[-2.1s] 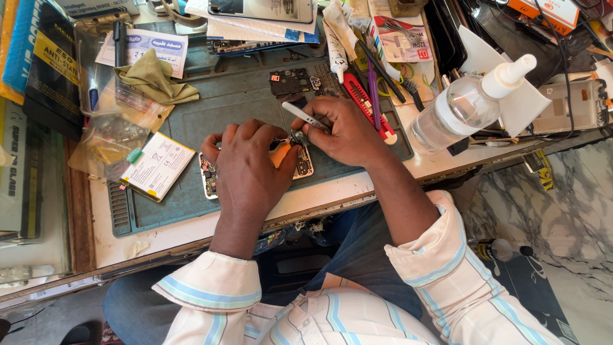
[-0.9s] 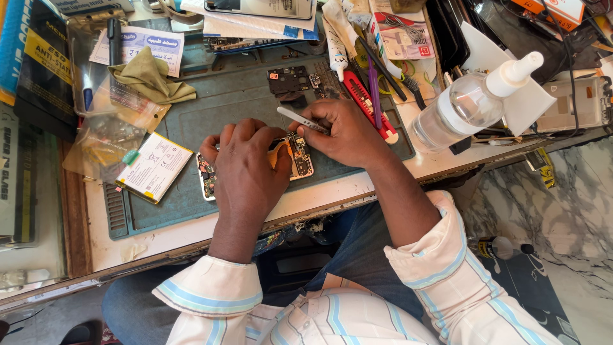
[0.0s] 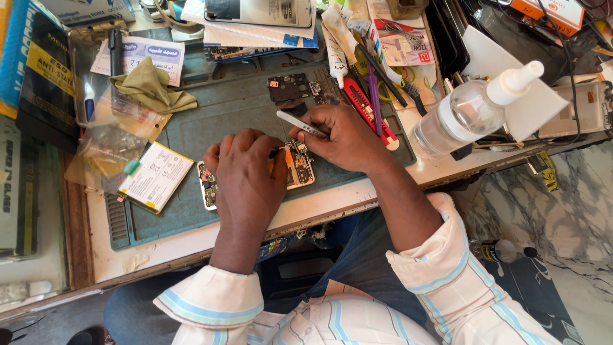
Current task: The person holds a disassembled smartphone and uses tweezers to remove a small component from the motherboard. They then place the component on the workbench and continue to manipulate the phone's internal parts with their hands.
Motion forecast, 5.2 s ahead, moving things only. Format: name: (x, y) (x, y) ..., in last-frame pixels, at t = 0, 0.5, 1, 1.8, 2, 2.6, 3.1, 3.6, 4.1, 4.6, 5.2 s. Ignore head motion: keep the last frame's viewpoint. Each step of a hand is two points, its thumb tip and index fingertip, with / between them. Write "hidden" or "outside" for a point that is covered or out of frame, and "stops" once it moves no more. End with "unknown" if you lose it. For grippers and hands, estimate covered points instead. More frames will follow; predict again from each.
metal tweezers: (305, 127) (305, 131) (303, 126) (306, 133) (305, 127) (313, 136) (312, 135) (311, 136) stops
right hand: (303, 139)/(295, 137) (298, 141)/(292, 138) (296, 139)/(292, 136) (300, 150)/(295, 137) (295, 142)/(293, 131) (307, 149)/(306, 141) (304, 148)/(305, 138) stops

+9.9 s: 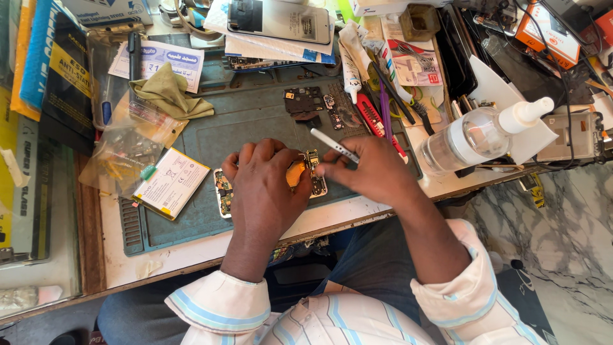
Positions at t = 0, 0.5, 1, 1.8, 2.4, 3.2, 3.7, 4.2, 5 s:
metal tweezers: (337, 147) (328, 151) (325, 150) (329, 151) (330, 144) (329, 146) (328, 146) (324, 150) (324, 149)
right hand: (322, 172)/(331, 164) (319, 175)/(326, 165) (320, 172)/(325, 160) (317, 173)/(313, 144) (317, 170)/(310, 143) (315, 175)/(309, 147) (316, 179)/(308, 152) (316, 180)/(311, 150) (318, 180)/(315, 148)

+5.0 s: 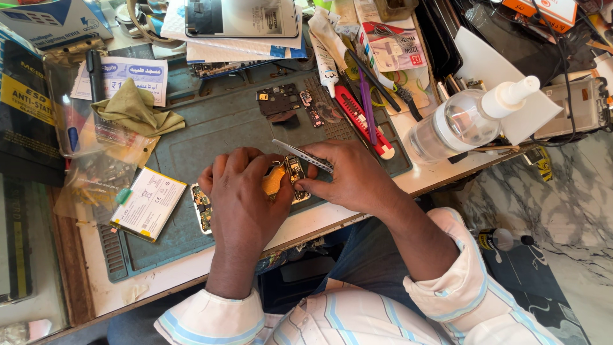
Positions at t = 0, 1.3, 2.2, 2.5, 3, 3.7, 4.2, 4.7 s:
right hand: (301, 188)/(295, 155) (301, 189)/(295, 156) (298, 192)/(291, 151) (300, 190)/(309, 174) (300, 185)/(309, 171) (309, 170)/(310, 164) (303, 170)/(309, 164) (303, 179)/(310, 169)

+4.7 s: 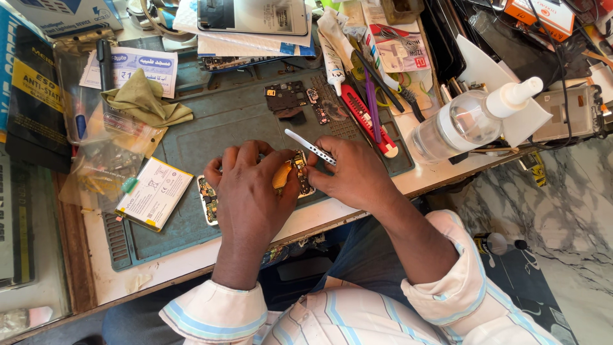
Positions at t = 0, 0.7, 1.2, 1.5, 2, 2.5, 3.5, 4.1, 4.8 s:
metal tweezers: (312, 148) (310, 149) (309, 149) (310, 152) (318, 146) (313, 148) (305, 135) stops
right hand: (309, 173)/(316, 164) (307, 170)/(315, 164) (307, 165)/(316, 158) (307, 175)/(316, 161) (307, 163)/(311, 160) (305, 170)/(315, 164) (299, 156)/(308, 148) stops

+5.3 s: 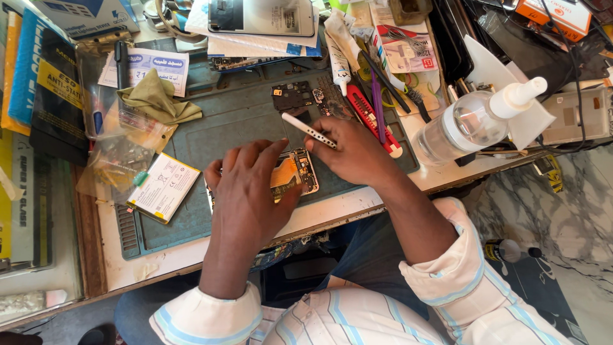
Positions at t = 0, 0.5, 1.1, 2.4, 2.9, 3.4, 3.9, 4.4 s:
metal tweezers: (310, 131) (324, 144) (300, 143) stops
opened smartphone with orange flex cable: (262, 185) (260, 183) (259, 185) (261, 188) (267, 184) (272, 181) (275, 180) (278, 179)
left hand: (299, 190)/(282, 142) (289, 205)/(261, 144) (290, 208)/(263, 146) (293, 208)/(261, 149) (294, 209)/(272, 146) (300, 204)/(277, 143) (303, 204)/(280, 145) (309, 200)/(284, 146)
right hand: (305, 145)/(308, 141) (335, 157)/(333, 140) (315, 165)/(311, 141) (310, 179)/(301, 147) (317, 175)/(307, 142) (317, 168)/(308, 137) (319, 164)/(308, 144) (326, 160)/(313, 149)

